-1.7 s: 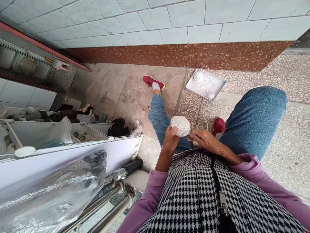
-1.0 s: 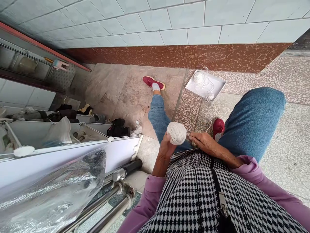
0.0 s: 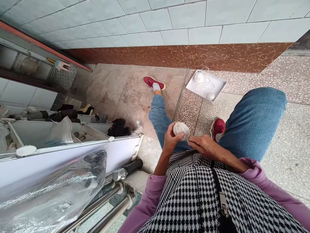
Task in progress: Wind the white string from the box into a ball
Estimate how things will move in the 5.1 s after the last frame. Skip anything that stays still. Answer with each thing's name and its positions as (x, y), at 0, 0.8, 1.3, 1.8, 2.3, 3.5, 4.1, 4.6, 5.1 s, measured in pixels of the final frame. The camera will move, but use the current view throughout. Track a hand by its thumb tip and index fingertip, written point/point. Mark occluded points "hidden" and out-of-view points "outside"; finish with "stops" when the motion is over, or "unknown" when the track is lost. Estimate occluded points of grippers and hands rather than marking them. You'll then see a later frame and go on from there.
white string ball: (181, 131) (182, 134) (179, 127) (194, 145) (192, 141) (187, 126) (190, 132) (199, 116) (216, 97)
left hand: (184, 133)/(178, 123) (184, 136)/(180, 126) (178, 129)/(175, 121) (188, 146)/(196, 136) (189, 143)/(191, 131) (190, 129)/(183, 120) (186, 131)/(191, 124) (199, 118)/(197, 109) (219, 103)/(216, 87)
right hand: (185, 143)/(191, 150) (186, 141)/(193, 148) (186, 140)/(195, 148) (191, 131)/(195, 137) (193, 129)/(197, 135) (190, 140)/(194, 146) (196, 125)/(200, 131) (208, 110)/(209, 116) (223, 88)/(221, 100)

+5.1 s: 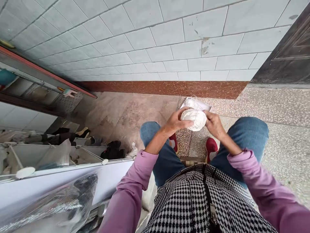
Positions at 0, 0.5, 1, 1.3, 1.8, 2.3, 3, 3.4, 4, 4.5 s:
white string ball: (194, 120) (193, 99) (192, 84) (195, 78) (196, 81) (200, 88) (211, 80) (198, 87) (195, 87) (201, 89)
right hand: (199, 113)/(201, 121) (205, 84)/(211, 93) (197, 86)/(199, 96) (197, 85)/(202, 94) (198, 82)/(203, 91) (200, 81)/(207, 90) (213, 86)/(218, 96) (207, 87)/(209, 96) (195, 93)/(199, 102) (202, 82)/(209, 91)

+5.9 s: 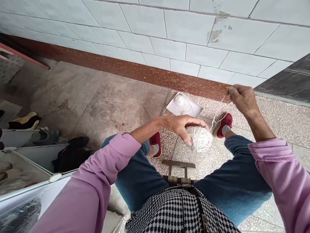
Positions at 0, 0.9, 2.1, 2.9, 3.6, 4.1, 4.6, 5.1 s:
white string ball: (200, 138) (188, 102) (197, 105) (195, 102) (182, 88) (196, 108) (187, 87) (186, 92)
left hand: (192, 145)/(207, 131) (189, 112)/(192, 95) (191, 115)/(197, 94) (194, 102)/(199, 97) (185, 96)/(183, 80) (190, 109)/(197, 101) (181, 85)/(190, 83) (181, 87)/(189, 84)
right hand: (225, 87)/(228, 97) (194, 110)/(198, 117) (199, 99)/(205, 108) (203, 94)/(207, 100) (184, 115)/(189, 122) (199, 97)/(206, 107) (189, 105)/(195, 113) (193, 105)/(199, 113)

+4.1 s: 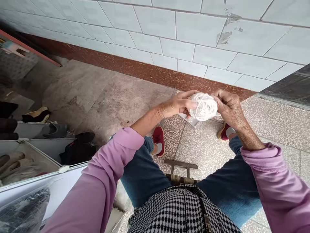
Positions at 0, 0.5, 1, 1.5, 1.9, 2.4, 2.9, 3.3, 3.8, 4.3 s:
white string ball: (203, 107) (195, 86) (193, 92) (188, 90) (180, 90) (198, 97) (199, 100) (197, 101) (193, 88) (199, 95)
left hand: (198, 107)/(204, 100) (190, 84)/(198, 83) (190, 86)/(196, 84) (189, 90)/(190, 82) (183, 96)/(181, 81) (198, 105)/(203, 86) (200, 101)/(204, 89) (198, 108)/(201, 93) (193, 91)/(194, 81) (195, 98)/(201, 88)
right hand: (207, 97)/(214, 106) (197, 104)/(201, 113) (201, 104)/(205, 112) (218, 89)/(219, 99) (241, 91)/(239, 93) (199, 108)/(201, 87) (203, 110)/(201, 89) (205, 104)/(204, 100) (212, 107)/(208, 95) (208, 100)/(208, 106)

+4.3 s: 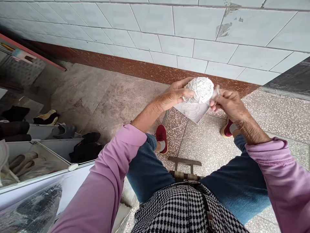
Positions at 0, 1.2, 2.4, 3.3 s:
white string ball: (200, 90) (197, 89) (204, 111) (202, 104)
left hand: (195, 93)/(201, 83) (195, 90)/(200, 85) (196, 119)/(208, 103) (201, 114)/(201, 96)
right hand: (209, 95)/(209, 101) (198, 108)/(195, 97) (213, 94)/(212, 102) (203, 109)/(212, 115)

